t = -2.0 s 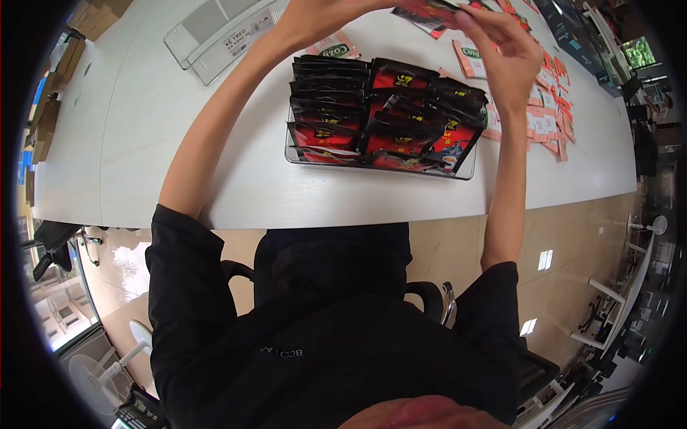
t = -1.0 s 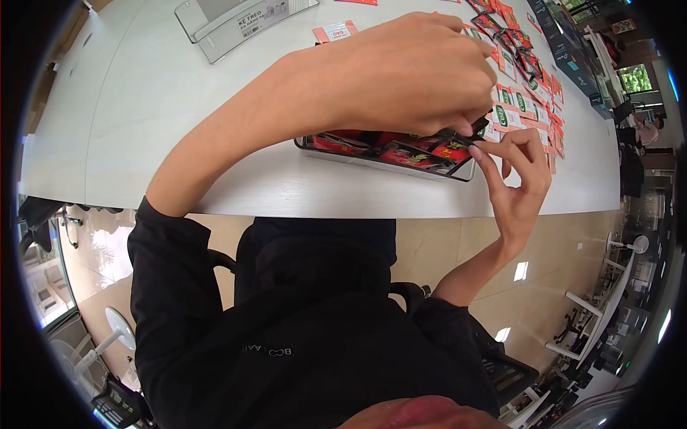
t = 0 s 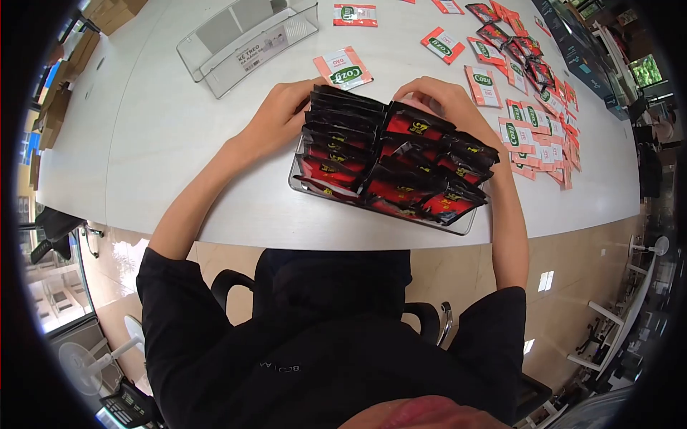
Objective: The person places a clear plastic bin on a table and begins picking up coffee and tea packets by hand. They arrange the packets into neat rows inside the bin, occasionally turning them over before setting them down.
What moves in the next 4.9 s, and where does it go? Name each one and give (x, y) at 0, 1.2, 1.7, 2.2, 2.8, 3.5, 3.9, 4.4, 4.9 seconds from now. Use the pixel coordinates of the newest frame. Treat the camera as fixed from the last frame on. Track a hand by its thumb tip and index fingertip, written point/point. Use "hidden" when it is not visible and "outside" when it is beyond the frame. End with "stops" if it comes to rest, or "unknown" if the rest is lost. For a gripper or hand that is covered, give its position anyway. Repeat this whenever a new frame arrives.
black and red coffee packet: hidden (540, 72) (504, 61) (475, 65) (451, 75) (429, 90) stops
black and red coffee packet: hidden hidden (501, 45) (455, 55) (432, 57) (394, 54) stops
left hand: (323, 110)/(328, 97) (319, 119)/(323, 107) (322, 116)/(328, 102) (322, 120)/(328, 101) (321, 124)/(323, 104) (321, 125)/(325, 103) (322, 117)/(333, 97) (319, 126)/(326, 105) (317, 128)/(327, 106)
right hand: (408, 103)/(404, 99) (533, 80)/(539, 76) (503, 62)/(526, 51) (470, 67)/(477, 55) (447, 92)/(463, 62) (461, 93)/(448, 61) (459, 78)/(453, 54) (440, 108)/(437, 74) (441, 108)/(438, 74)

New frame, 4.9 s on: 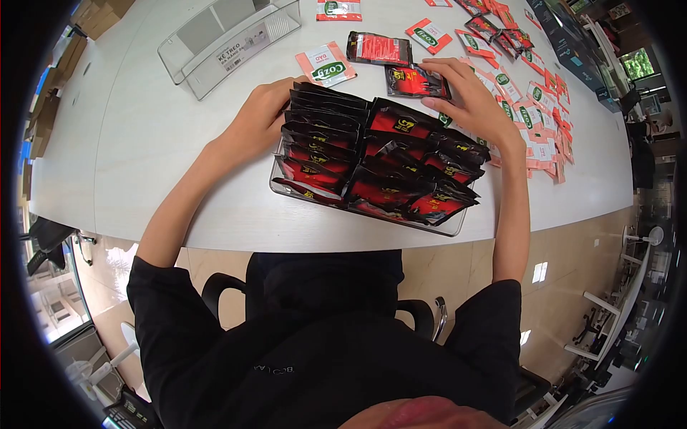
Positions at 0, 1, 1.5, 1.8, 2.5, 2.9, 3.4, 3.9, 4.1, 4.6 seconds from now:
black and red coffee packet: (418, 83) (418, 68) (422, 65) (424, 65) (421, 71) (407, 71) (407, 70) (426, 62) (436, 66) (436, 68)
right hand: (428, 102)/(425, 67) (444, 77)/(435, 35) (441, 79)/(432, 41) (443, 75)/(435, 45) (437, 83)/(426, 57) (439, 76)/(427, 65) (434, 77)/(424, 64) (443, 67)/(450, 33) (452, 64)/(459, 29) (444, 67)/(444, 50)

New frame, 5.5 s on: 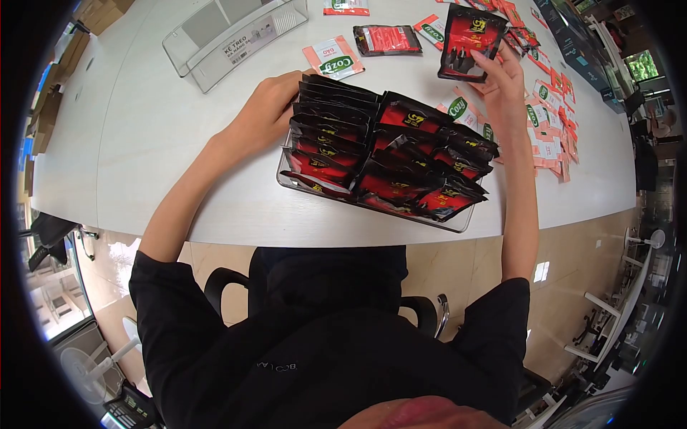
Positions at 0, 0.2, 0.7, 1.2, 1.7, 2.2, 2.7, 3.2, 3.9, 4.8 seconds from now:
black and red coffee packet: (470, 44) (465, 47) (443, 57) (440, 61) (426, 93) (425, 94) (436, 71) (544, 114) (472, 193) (454, 193)
left hand: (306, 117)/(319, 95) (305, 117)/(319, 95) (307, 118)/(320, 95) (307, 118)/(317, 96) (308, 118)/(318, 97) (307, 119)/(318, 97) (308, 117)/(318, 97) (312, 97)/(316, 90) (311, 102)/(316, 88) (311, 105)/(319, 88)
right hand: (476, 56)/(476, 39) (465, 58)/(468, 36) (449, 60)/(452, 43) (451, 75)/(450, 54) (449, 94)/(426, 76) (447, 95)/(424, 77) (446, 81)/(438, 64) (544, 128)/(528, 116) (463, 191)/(489, 174) (464, 199)/(463, 183)

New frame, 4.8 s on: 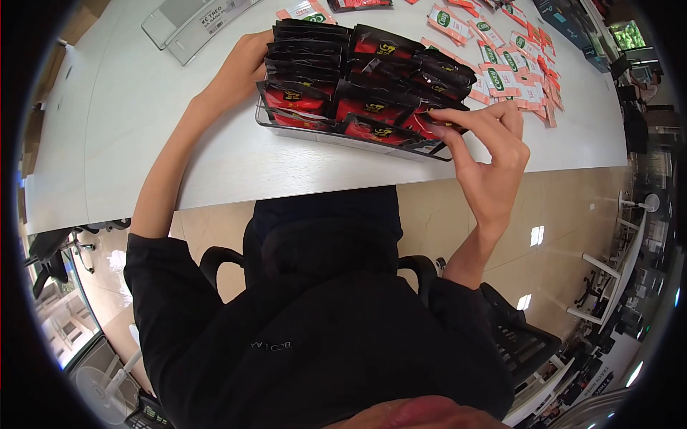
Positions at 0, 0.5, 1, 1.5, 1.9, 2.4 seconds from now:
black and red coffee packet: (361, 3) (361, 3) (367, 13) (365, 19) (391, 14) (488, 71)
left hand: (285, 61)/(293, 45) (343, 13)/outside (358, 34)/outside (357, 39)/(353, 12) (360, 3)/outside (458, 41)/(446, 22)
right hand: (447, 133)/(443, 113) (438, 22)/(431, 17) (378, 33)/(378, 3) (376, 34)/(373, 16) (407, 19)/(404, 7) (480, 82)/(500, 51)

